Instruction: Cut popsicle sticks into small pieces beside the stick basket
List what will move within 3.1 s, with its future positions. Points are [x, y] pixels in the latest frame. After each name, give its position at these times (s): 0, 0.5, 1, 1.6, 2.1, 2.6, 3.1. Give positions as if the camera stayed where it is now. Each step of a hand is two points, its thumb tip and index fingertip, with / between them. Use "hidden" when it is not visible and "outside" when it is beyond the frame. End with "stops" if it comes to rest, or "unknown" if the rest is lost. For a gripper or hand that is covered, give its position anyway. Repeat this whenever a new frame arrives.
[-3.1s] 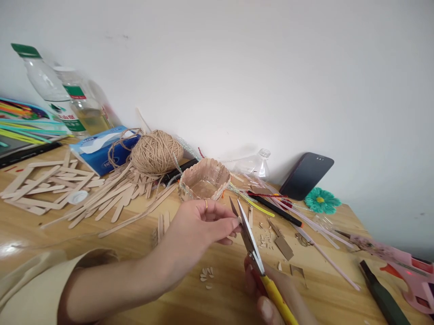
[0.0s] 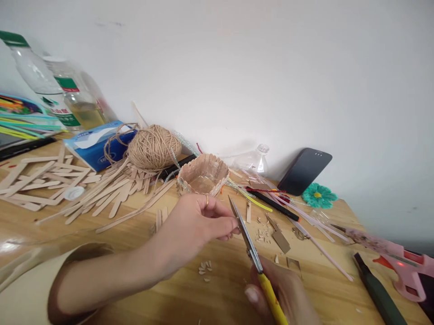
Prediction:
yellow and red handled scissors: [258, 269] [267, 263] [266, 271] [259, 266] [277, 258] [275, 255] [276, 253]
small popsicle stick piece: [237, 221] [241, 221] [244, 222] [239, 222] [199, 268] hidden hidden
left hand: [237, 222]/[237, 227] [242, 222]/[243, 226] [244, 223]/[243, 227] [241, 224]/[241, 226] [193, 266]/[200, 272] [193, 260]/[197, 266] [195, 264]/[198, 270]
right hand: [241, 278]/[261, 295] [260, 279]/[264, 298] [267, 297]/[256, 301] [236, 276]/[254, 281] [271, 270]/[263, 278] [269, 268]/[263, 281] [269, 265]/[264, 278]

